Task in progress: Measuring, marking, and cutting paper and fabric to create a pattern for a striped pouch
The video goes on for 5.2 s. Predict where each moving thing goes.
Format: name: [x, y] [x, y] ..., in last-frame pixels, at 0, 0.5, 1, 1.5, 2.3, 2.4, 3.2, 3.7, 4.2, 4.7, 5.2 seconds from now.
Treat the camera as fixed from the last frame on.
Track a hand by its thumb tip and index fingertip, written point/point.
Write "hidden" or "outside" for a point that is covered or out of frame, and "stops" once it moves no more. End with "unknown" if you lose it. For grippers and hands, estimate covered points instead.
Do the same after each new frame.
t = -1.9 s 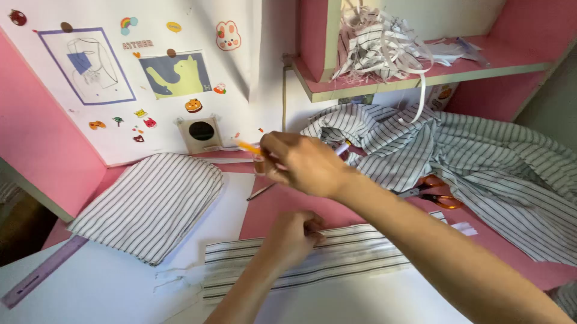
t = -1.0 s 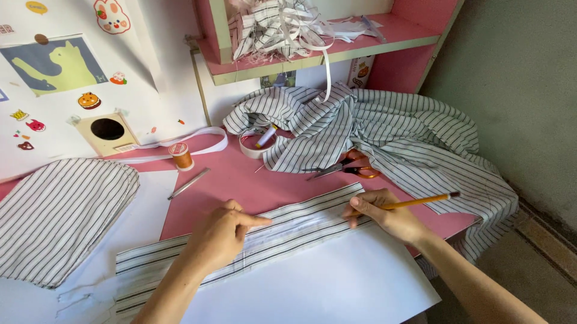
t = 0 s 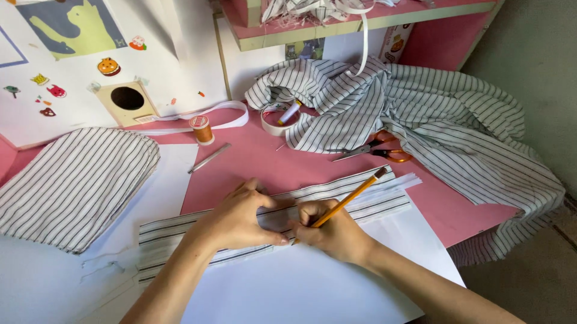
orange pencil: [341, 205] [338, 207] [354, 197] [452, 172] [453, 167] [453, 166] [472, 163] [327, 192] [337, 175] [308, 181] [216, 217]
striped fabric strip with zipper: [275, 221] [276, 219] [277, 219] [268, 222] [263, 223] [263, 224] [271, 221] [285, 211] [277, 218] [299, 215] [305, 213]
left hand: [285, 249]/[277, 220] [285, 251]/[276, 215] [285, 248]/[282, 211] [284, 244]/[293, 202] [284, 243]/[292, 202] [284, 244]/[292, 202] [287, 244]/[295, 201] [282, 212]/[281, 206] [222, 254]/[233, 211] [171, 268]/[185, 220] [162, 262]/[169, 233]
right hand: [290, 227]/[308, 231] [290, 229]/[310, 233] [303, 214]/[316, 220] [400, 183]/[420, 201] [406, 182]/[425, 197] [407, 182]/[419, 199] [418, 170]/[436, 187] [258, 177]/[263, 209] [295, 158]/[288, 182] [255, 170]/[260, 190] [161, 244]/[176, 253]

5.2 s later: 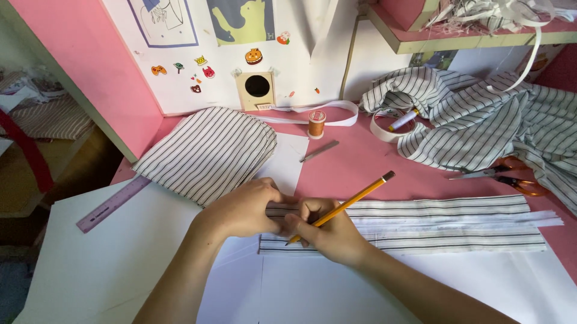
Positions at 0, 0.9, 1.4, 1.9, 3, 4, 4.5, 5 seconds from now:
orange pencil: [340, 209] [332, 224] [328, 226] [327, 225] [501, 160] [402, 242] [513, 188] [440, 213]
striped fabric strip with zipper: [397, 226] [398, 226] [400, 225] [397, 224] [387, 190] [178, 205] stops
white paper sheet: [410, 283] [410, 283] [410, 283] [410, 283] [410, 283] [405, 257] [405, 232] [361, 226]
purple plastic ruler: [123, 196] [123, 196] [123, 196] [123, 196] [123, 196] [123, 194] [108, 209] [75, 167]
left hand: [289, 238]/[291, 214] [269, 213]/[277, 203] [267, 214]/[277, 203] [273, 214]/[276, 198] [360, 167]/[357, 134] [125, 202]/[117, 196] [116, 209]/[111, 204] [14, 197]/[19, 206]
right hand: [286, 222]/[300, 233] [273, 243]/[300, 247] [275, 241]/[304, 244] [274, 246]/[290, 246] [422, 139]/[417, 154] [377, 262]/[400, 218] [459, 180]/[495, 184] [425, 203]/[444, 205]

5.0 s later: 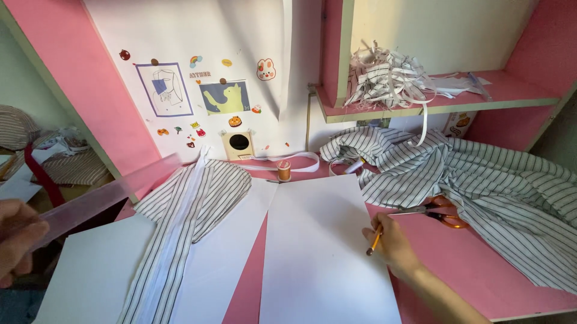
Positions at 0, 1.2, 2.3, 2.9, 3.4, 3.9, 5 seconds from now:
orange pencil: [375, 239] [393, 263] [382, 182] [368, 191] [362, 189] [358, 190] [378, 239]
white paper sheet: [325, 257] [329, 276] [324, 249] [322, 249] [323, 246] [322, 248] [321, 254]
purple plastic ruler: [95, 202] [328, 258] [323, 242] [323, 241] [324, 238] [323, 240] [321, 247]
left hand: [53, 222]/[54, 229] [336, 279]/[332, 228] [329, 266]/[324, 210] stops
right hand: [364, 232]/[377, 233] [369, 247]/[385, 250] [353, 167]/[349, 176] [334, 180]/[341, 186] [336, 184]/[338, 192] [333, 188]/[335, 195] [337, 238]/[344, 248]

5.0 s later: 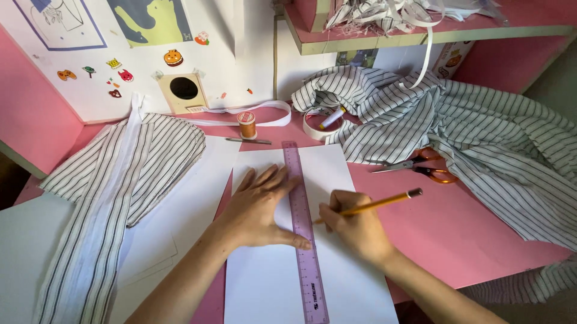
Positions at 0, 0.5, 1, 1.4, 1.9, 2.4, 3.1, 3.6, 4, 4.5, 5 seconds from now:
orange pencil: [368, 206] [347, 162] [332, 146] [382, 170] [357, 169] [352, 142] [372, 122] [339, 122] [377, 145] [355, 156] [354, 159]
white paper sheet: [302, 236] [304, 234] [302, 229] [303, 231] [305, 227] [309, 203] [306, 187] [300, 183] stops
purple plastic ruler: [302, 227] [303, 227] [300, 222] [300, 223] [296, 227] [300, 225] [303, 216] [296, 215] [301, 222] stops
left hand: [314, 251]/[298, 177] [310, 250]/[300, 178] [309, 249]/[299, 178] [308, 252]/[298, 179] [308, 253]/[289, 179] [307, 268]/[300, 186] [320, 267]/[305, 184] [309, 258]/[294, 177] [311, 257]/[300, 179] [313, 255]/[303, 178] [314, 250]/[302, 181]
right hand: [318, 208]/[327, 219] [317, 168]/[323, 180] [305, 141]/[312, 149] [353, 137]/[340, 156] [334, 157]/[350, 159] [335, 112]/[352, 123] [326, 101]/[352, 110] [327, 93]/[340, 105] [341, 121]/[335, 137] [312, 148]/[322, 161] [314, 148]/[322, 165]

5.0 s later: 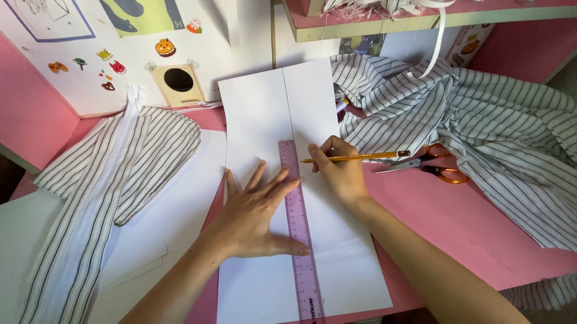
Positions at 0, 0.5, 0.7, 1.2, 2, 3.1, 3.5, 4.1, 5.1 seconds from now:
orange pencil: [354, 157] [362, 167] [361, 166] [356, 164] [378, 175] [377, 248] [377, 249] [371, 253] [332, 142]
white paper sheet: [298, 184] [296, 196] [294, 196] [294, 195] [287, 187] stops
purple plastic ruler: [298, 227] [298, 241] [298, 241] [297, 241] [293, 231] stops
left hand: [308, 256]/[298, 181] [310, 271]/[293, 184] [311, 267]/[292, 190] [307, 271]/[291, 188] [307, 257]/[283, 179] [302, 249]/[284, 174] [304, 248]/[285, 177] [304, 249]/[285, 177] [307, 253]/[284, 180]
right hand: [312, 145]/[320, 163] [318, 149]/[323, 166] [315, 151]/[319, 168] [308, 156]/[319, 173] [328, 154]/[327, 173] [323, 257]/[355, 273] [324, 260]/[353, 276] [322, 268]/[356, 277] [300, 150]/[309, 163]

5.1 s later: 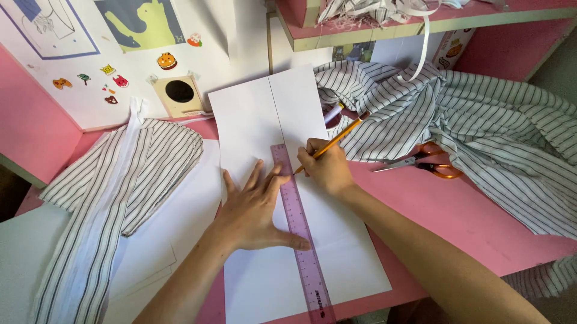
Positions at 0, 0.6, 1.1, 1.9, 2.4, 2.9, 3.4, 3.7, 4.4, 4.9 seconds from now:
orange pencil: [330, 144] [331, 147] [332, 147] [336, 153] [371, 235] [419, 173] [392, 113] [341, 125] [331, 129] [333, 141]
white paper sheet: [290, 187] [290, 187] [289, 187] [289, 187] [289, 190] [283, 202] [269, 192] stops
purple plastic ruler: [299, 228] [298, 226] [297, 227] [298, 228] [301, 232] [289, 233] [256, 222] [248, 227] [189, 259] [193, 273]
left hand: [313, 250]/[287, 182] [315, 247]/[287, 179] [317, 248]/[288, 180] [316, 249]/[287, 183] [310, 248]/[287, 179] [299, 257]/[280, 185] [270, 203]/[227, 158] [247, 191]/[222, 165] [187, 191]/[194, 179] [212, 189]/[201, 192]
right hand: [299, 154]/[310, 166] [298, 150]/[306, 162] [298, 149]/[305, 162] [304, 160]/[310, 172] [325, 246]/[354, 261] [369, 151]/[352, 176] [365, 133]/[363, 160] [345, 145]/[338, 164] [338, 154]/[338, 169] [341, 170]/[341, 160]

